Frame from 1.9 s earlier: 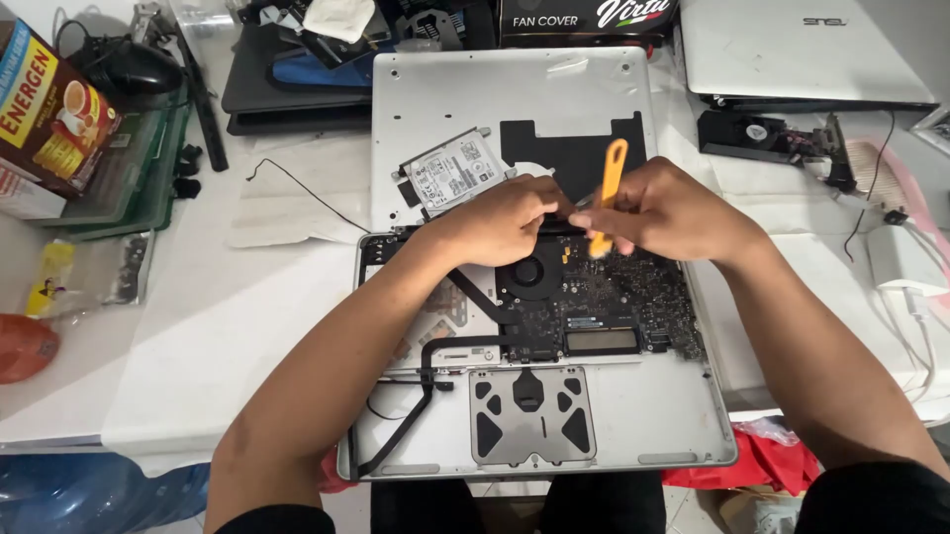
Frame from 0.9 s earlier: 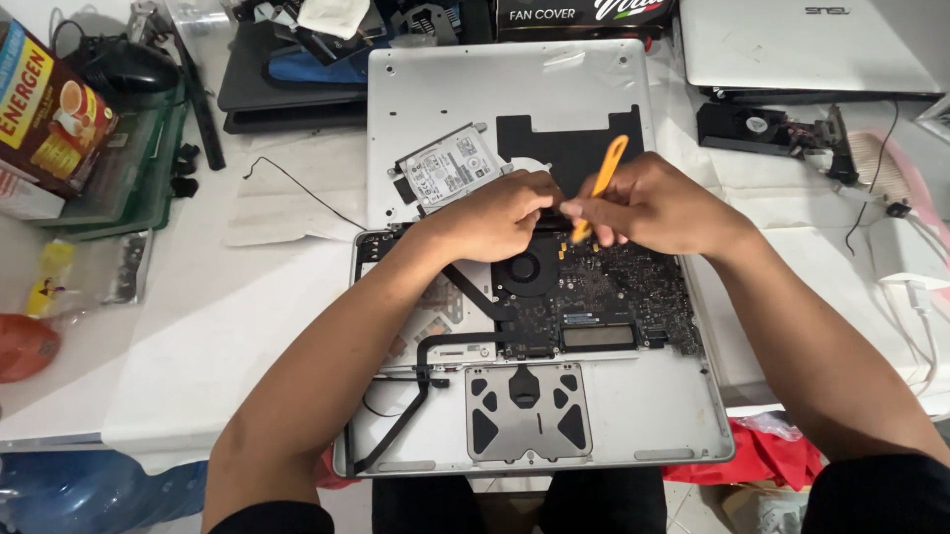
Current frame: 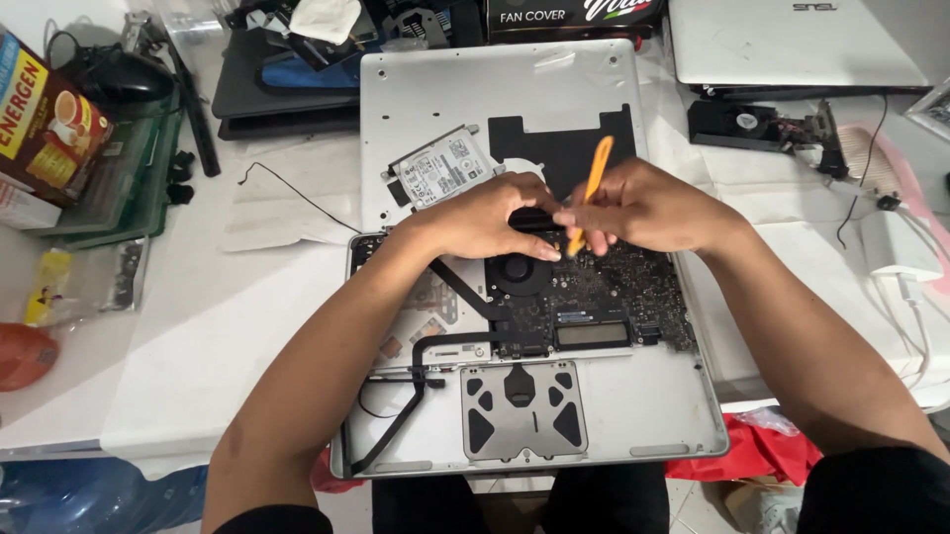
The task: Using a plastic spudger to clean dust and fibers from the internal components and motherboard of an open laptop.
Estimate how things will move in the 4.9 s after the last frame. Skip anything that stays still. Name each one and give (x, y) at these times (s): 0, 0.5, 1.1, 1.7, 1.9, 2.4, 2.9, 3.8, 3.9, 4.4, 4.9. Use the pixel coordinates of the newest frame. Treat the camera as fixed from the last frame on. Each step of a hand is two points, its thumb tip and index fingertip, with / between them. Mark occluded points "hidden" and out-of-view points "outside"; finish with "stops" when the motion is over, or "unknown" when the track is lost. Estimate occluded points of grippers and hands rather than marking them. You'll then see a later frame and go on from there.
left hand: (552, 264)/(553, 227) (547, 272)/(553, 232) (528, 260)/(557, 215) (531, 282)/(559, 220) (538, 279)/(564, 222) (509, 253)/(555, 207) (535, 272)/(560, 217) (525, 265)/(555, 218) (529, 254)/(561, 215) (524, 269)/(559, 215) (503, 256)/(551, 214)

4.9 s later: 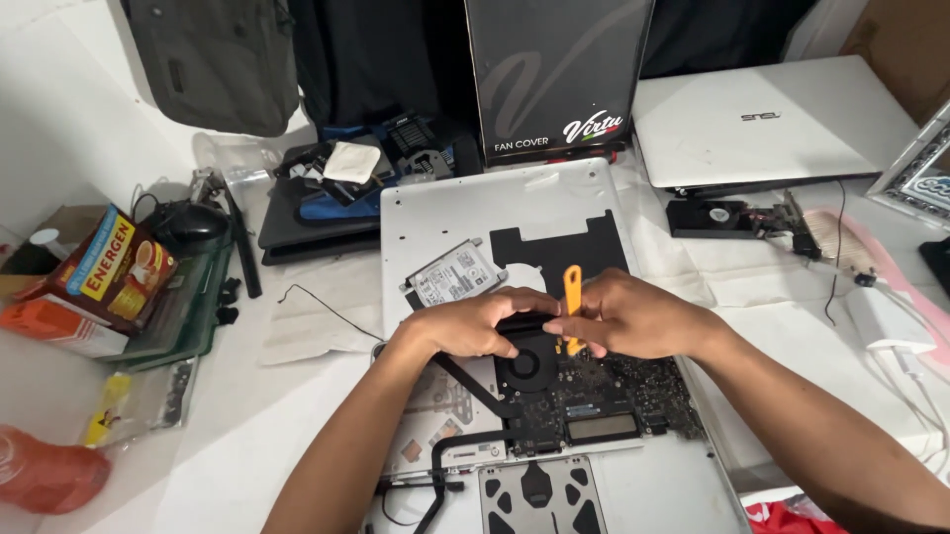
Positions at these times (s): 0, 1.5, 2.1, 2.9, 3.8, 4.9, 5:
small orange plastic brush: (573, 309) (579, 293) stops
left hand: (511, 355)/(552, 312) (548, 370)/(561, 321) (550, 372)/(560, 321) (558, 371)/(559, 321) stops
right hand: (558, 328)/(568, 347) (551, 311)/(561, 329) stops

